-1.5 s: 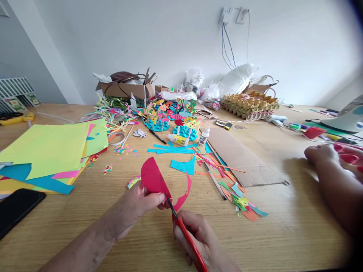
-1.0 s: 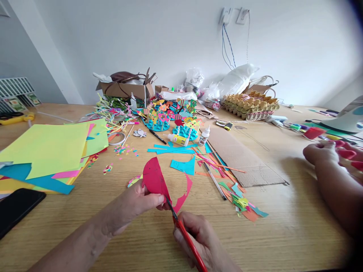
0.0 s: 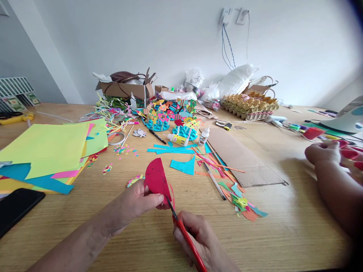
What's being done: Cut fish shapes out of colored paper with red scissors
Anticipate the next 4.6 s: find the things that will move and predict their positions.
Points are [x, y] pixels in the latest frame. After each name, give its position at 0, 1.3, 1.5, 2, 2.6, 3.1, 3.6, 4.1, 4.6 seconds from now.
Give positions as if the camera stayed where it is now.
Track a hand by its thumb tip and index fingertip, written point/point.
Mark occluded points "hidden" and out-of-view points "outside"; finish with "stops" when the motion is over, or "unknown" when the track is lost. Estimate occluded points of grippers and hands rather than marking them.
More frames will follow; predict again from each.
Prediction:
red-handled scissors: [180, 223] [179, 230] [179, 229] [179, 226] [175, 215] [177, 216] [178, 218] [180, 219] [180, 220]
left hand: [167, 199]/[170, 200] [164, 197]/[162, 202] [163, 195]/[157, 202] [164, 191]/[158, 200] [165, 184]/[159, 195] [166, 187]/[159, 201] [166, 189]/[159, 201] [168, 190]/[161, 202] [169, 191]/[162, 203]
right hand: [171, 228]/[185, 242] [172, 231]/[184, 244] [171, 231]/[184, 245] [172, 228]/[186, 242] [169, 215]/[170, 232] [170, 216]/[171, 234] [172, 217]/[171, 235] [172, 219]/[176, 236] [169, 220]/[180, 237]

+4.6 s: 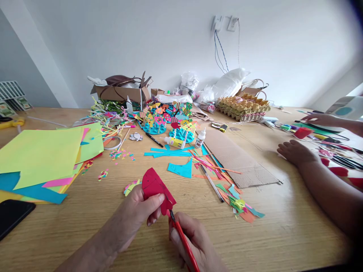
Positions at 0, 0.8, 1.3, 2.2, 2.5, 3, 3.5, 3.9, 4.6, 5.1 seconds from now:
red-handled scissors: [178, 227] [178, 228] [178, 229] [178, 230] [178, 230] [179, 231] [179, 234] [185, 236] [186, 240] [187, 240]
red paper fish cutout: [157, 187] [157, 189] [158, 189] [159, 190] [159, 191] [160, 191] [158, 201] [168, 211] [173, 216] [176, 217]
left hand: [167, 197]/[159, 209] [166, 196]/[159, 211] [166, 192]/[158, 205] [166, 194]/[158, 206] [166, 195]/[158, 207] [167, 195]/[158, 205] [159, 188]/[156, 194] [169, 202]/[161, 203] [176, 202]/[168, 215] [176, 200]/[170, 216]
right hand: [167, 227]/[178, 244] [168, 227]/[180, 246] [167, 227]/[178, 245] [168, 228]/[180, 245] [168, 228]/[180, 244] [171, 228]/[183, 242] [167, 234]/[183, 247] [179, 236]/[177, 253] [179, 233]/[177, 261] [180, 234]/[174, 259]

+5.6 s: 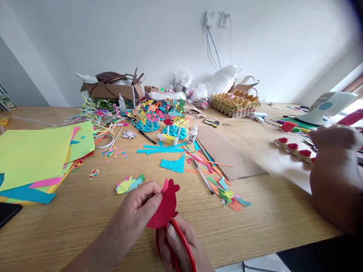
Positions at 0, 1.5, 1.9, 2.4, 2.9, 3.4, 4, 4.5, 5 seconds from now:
red-handled scissors: [175, 230] [176, 230] [178, 231] [177, 233] [177, 236] [177, 236] [176, 234] [171, 223] [171, 229]
red paper fish cutout: [166, 208] [166, 210] [163, 213] [158, 220] [155, 223] [155, 222] [152, 222] [157, 200] [155, 205]
left hand: [163, 192]/[159, 208] [165, 199]/[156, 213] [164, 199]/[156, 211] [161, 206]/[154, 217] [158, 210]/[149, 217] [157, 210]/[148, 217] [157, 208]/[146, 217] [157, 192]/[158, 199] [156, 195]/[157, 199]
right hand: [167, 223]/[161, 249] [168, 225]/[168, 250] [169, 227]/[172, 247] [168, 235]/[176, 252] [168, 237]/[180, 253] [168, 236]/[180, 253] [166, 238]/[184, 248] [159, 216]/[164, 234] [164, 226]/[166, 244]

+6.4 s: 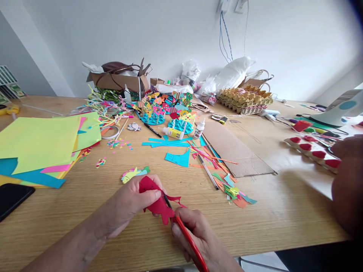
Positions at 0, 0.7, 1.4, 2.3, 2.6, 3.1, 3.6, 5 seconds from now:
red paper fish cutout: [159, 202] [158, 201] [157, 200] [155, 188] [156, 188] [158, 189] [157, 190] [157, 192]

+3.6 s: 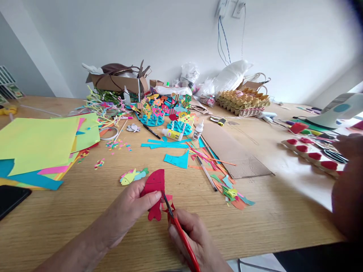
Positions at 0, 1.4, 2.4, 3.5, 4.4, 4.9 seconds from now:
red paper fish cutout: [155, 191] [155, 194] [159, 199] [163, 202] [164, 206] [164, 210]
right hand: [167, 224]/[179, 238] [167, 226]/[179, 238] [169, 222]/[169, 240] [169, 219]/[153, 232] [168, 219]/[158, 237] [168, 219]/[164, 239]

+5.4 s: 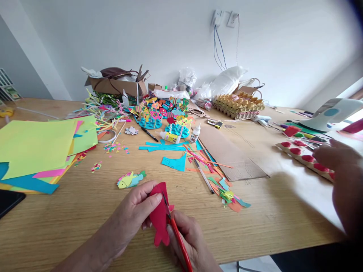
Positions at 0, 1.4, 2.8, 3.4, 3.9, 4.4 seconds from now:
red-handled scissors: [173, 224] [173, 226] [173, 229] [173, 230] [174, 231] [174, 237]
red paper fish cutout: [159, 213] [158, 219] [153, 227] [153, 229] [150, 232] [140, 237]
left hand: [166, 195]/[164, 203] [165, 196]/[159, 210] [164, 199]/[154, 215] [165, 201]/[157, 216] [163, 203]/[157, 217] [159, 211]/[146, 223]
right hand: [166, 222]/[160, 241] [166, 223]/[168, 244] [164, 229]/[176, 244] [166, 227]/[172, 246] [163, 232]/[176, 245] [164, 239]/[178, 250]

